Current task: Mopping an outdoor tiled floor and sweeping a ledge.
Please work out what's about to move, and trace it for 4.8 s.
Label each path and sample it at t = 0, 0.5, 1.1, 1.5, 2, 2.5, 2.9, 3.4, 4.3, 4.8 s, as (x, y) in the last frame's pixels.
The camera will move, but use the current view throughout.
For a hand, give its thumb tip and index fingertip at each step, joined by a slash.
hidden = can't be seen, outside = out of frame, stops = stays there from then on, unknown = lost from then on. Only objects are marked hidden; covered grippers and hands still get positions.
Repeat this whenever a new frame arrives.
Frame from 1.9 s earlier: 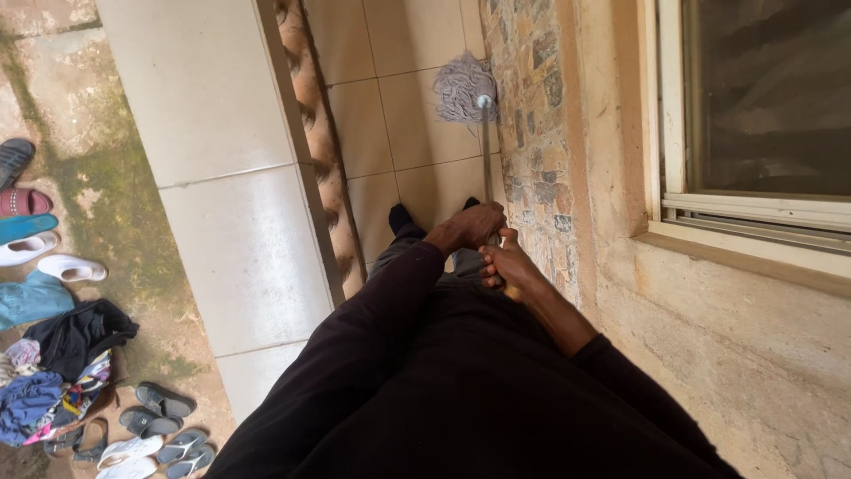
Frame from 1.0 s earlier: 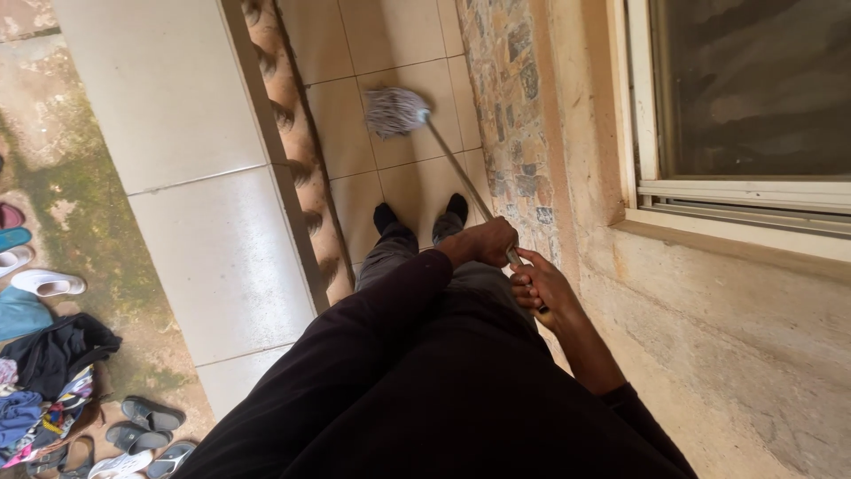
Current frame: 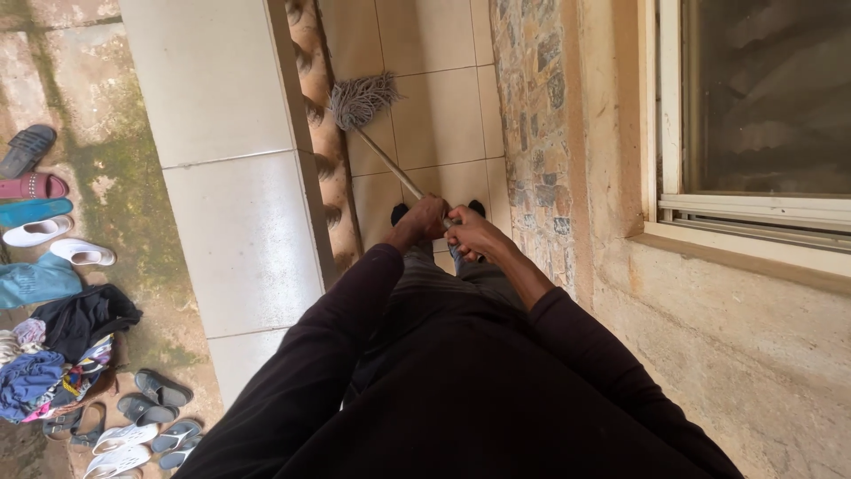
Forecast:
grey string mop with metal handle: (386, 160) (473, 135) (444, 133) (382, 147) (364, 206) (379, 168) (379, 163) (405, 257) (401, 228) (394, 258)
left hand: (451, 234)/(444, 224) (489, 233)/(491, 226) (469, 201)/(474, 192) (395, 189)/(404, 197) (357, 288)/(362, 294) (395, 220)/(393, 235) (377, 236)/(376, 250) (410, 338)/(406, 343) (401, 332)/(396, 326) (391, 329)/(389, 329)
right hand: (451, 235)/(451, 219) (487, 237)/(488, 229) (465, 214)/(463, 210) (396, 225)/(401, 209) (490, 190)/(486, 187) (517, 186)/(511, 181) (524, 185)/(517, 181) (563, 200)/(553, 194) (546, 218)/(536, 212) (551, 257)/(542, 250)

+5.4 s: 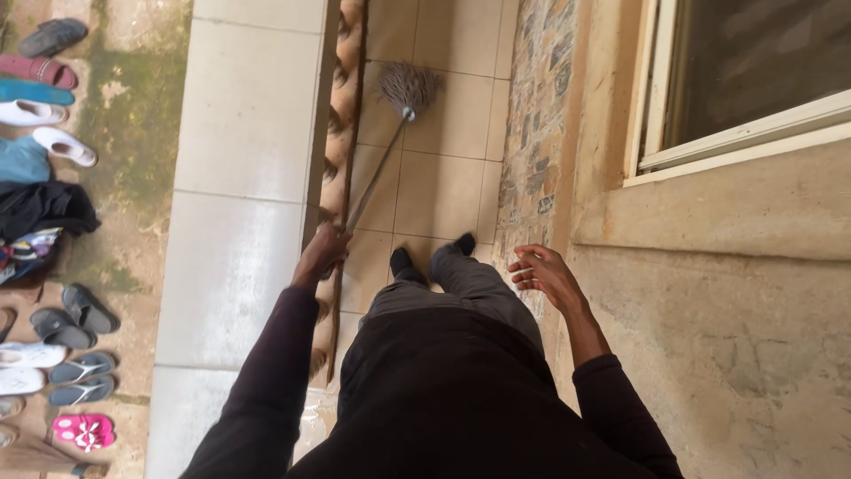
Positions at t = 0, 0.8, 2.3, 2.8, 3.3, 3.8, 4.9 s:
grey string mop with metal handle: (382, 162) (432, 202) (475, 203) (506, 228) (494, 171) (485, 132) (445, 125)
left hand: (352, 233)/(348, 244) (418, 254)/(412, 260) (484, 259)/(486, 258) (362, 245)/(369, 246) (354, 214)/(361, 215) (375, 193)/(383, 197) (337, 248)/(348, 246)
right hand: (520, 250)/(515, 247) (529, 304)/(522, 294) (492, 260)/(487, 266) (541, 324)/(538, 318) (517, 246)/(512, 254) (512, 192)/(508, 193) (475, 169)/(475, 174)

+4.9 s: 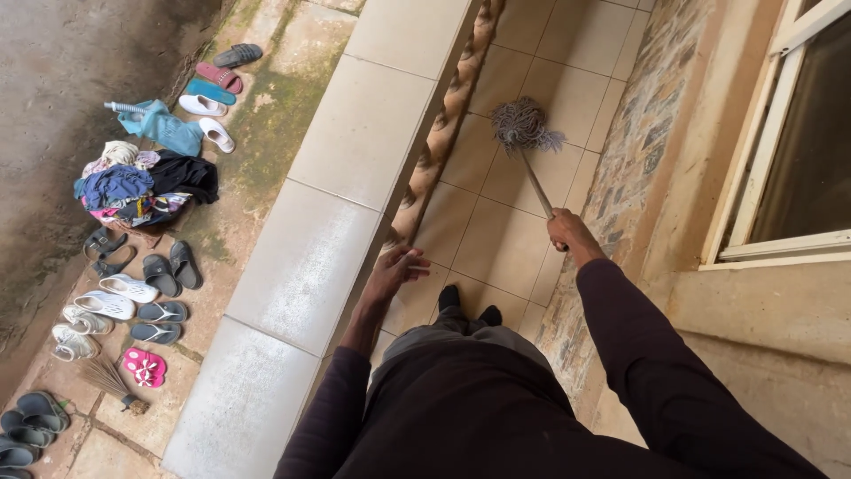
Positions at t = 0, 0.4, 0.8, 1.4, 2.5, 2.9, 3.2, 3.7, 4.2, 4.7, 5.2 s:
grey string mop with metal handle: (533, 177) (553, 247) (554, 312) (587, 204) (575, 239) (548, 200) (533, 239) (533, 270) (502, 198) (471, 188) (477, 129)
left hand: (413, 251)/(421, 255) (462, 259)/(466, 266) (452, 260)/(458, 267) (486, 235)/(491, 242) (451, 253)/(457, 259) (444, 248)/(451, 253) (448, 257)/(454, 265) (433, 248)/(439, 255) (488, 246)/(494, 216) (475, 186)/(473, 198) (482, 100)/(474, 109)
right hand: (552, 222)/(551, 227) (571, 354)/(576, 341) (566, 405)/(571, 394) (598, 260)/(599, 256) (581, 309)/(578, 314) (560, 260)/(568, 254) (568, 323)/(568, 311) (567, 357)/(571, 346) (513, 244)/(514, 250) (512, 214)/(505, 216) (556, 226)/(554, 225)

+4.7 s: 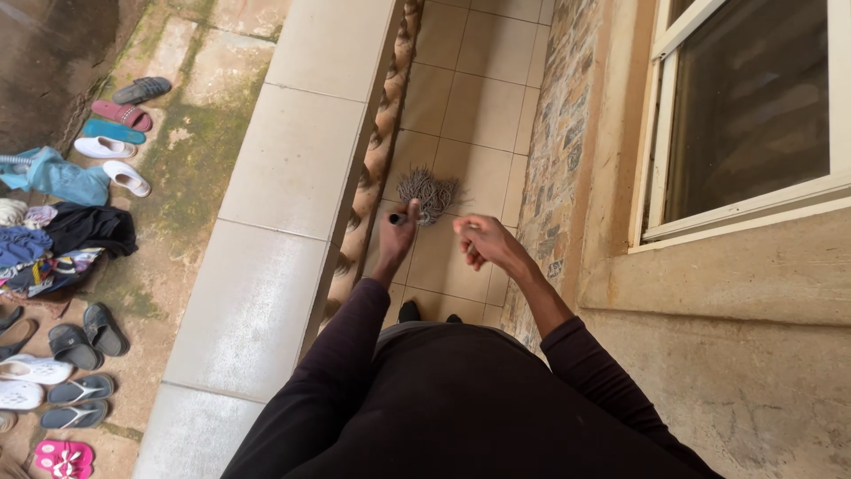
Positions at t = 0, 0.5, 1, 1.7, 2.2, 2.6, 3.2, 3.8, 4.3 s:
grey string mop with metal handle: (415, 206) (413, 163) (510, 67) outside outside outside outside outside outside
left hand: (418, 202)/(418, 214) (412, 117)/(405, 127) outside/(545, 20) outside outside outside outside outside outside
right hand: (458, 226)/(452, 228) (501, 231)/(499, 229) (516, 52)/(522, 35) outside outside outside outside outside outside

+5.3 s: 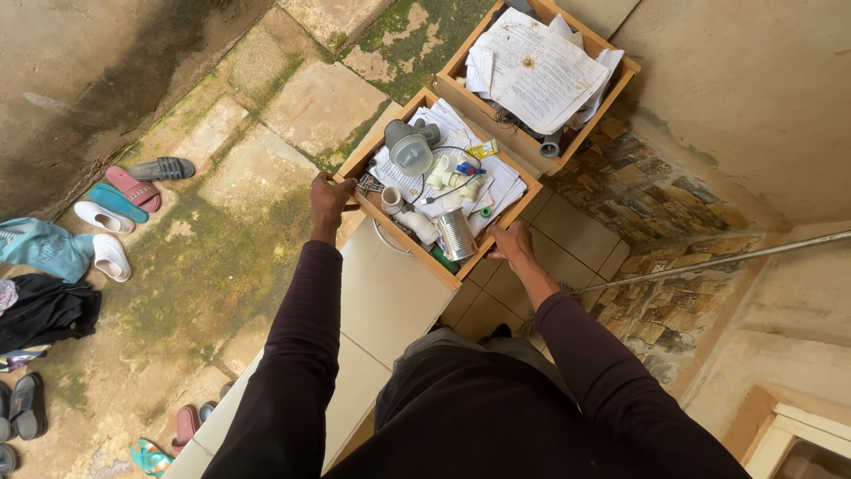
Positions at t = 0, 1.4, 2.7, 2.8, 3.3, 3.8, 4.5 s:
wooden drawer with pipe fittings and a tin can: (437, 184) (635, 320) (555, 217) (552, 213) (544, 209) stops
left hand: (353, 180)/(334, 173) (543, 308)/(532, 307) (508, 214)/(501, 215) (505, 211)/(499, 212) (501, 209)/(493, 208) (519, 216)/(506, 211) (605, 275)/(596, 270)
right hand: (488, 225)/(497, 238) (712, 380)/(708, 386) (594, 235)/(596, 242) (589, 231)/(592, 235) (579, 227)/(583, 233) (586, 240)/(588, 239) (636, 290)/(628, 286)

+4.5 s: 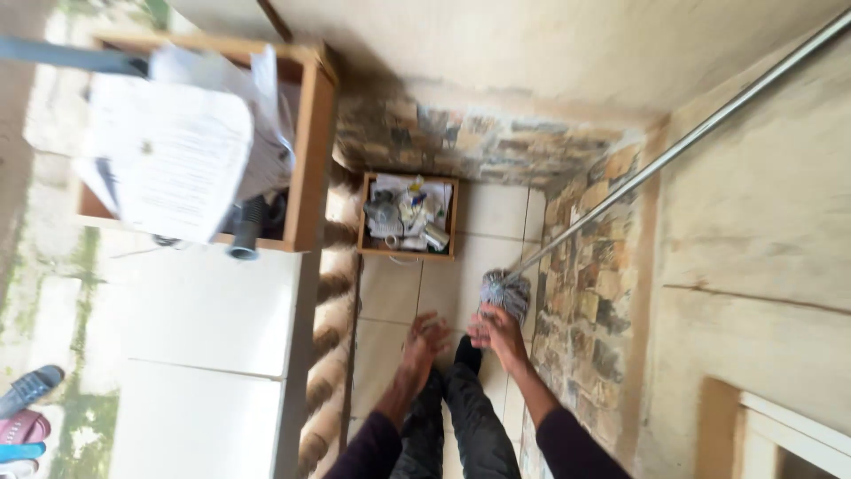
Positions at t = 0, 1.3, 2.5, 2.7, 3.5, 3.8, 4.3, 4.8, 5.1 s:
wooden drawer with printed papers and a grey pipe: (199, 144) (199, 144) (286, 183) (408, 247) (490, 370) (455, 313) (453, 246) (454, 243) (446, 248)
left hand: (436, 322)/(434, 311) (121, 345)/(127, 327) (92, 269)/(89, 243) (215, 338)/(198, 306) (383, 420)/(376, 396) (387, 345)/(367, 326) (402, 277)/(398, 255) (412, 267)/(401, 252) (402, 272)/(391, 257)
right hand: (485, 312)/(482, 304) (277, 252)/(312, 228) (384, 252)/(383, 262) (505, 326)/(496, 333) (573, 424)/(566, 422) (527, 353)/(526, 351) (508, 276)/(512, 268) (509, 275)/(519, 257) (500, 277)/(508, 262)

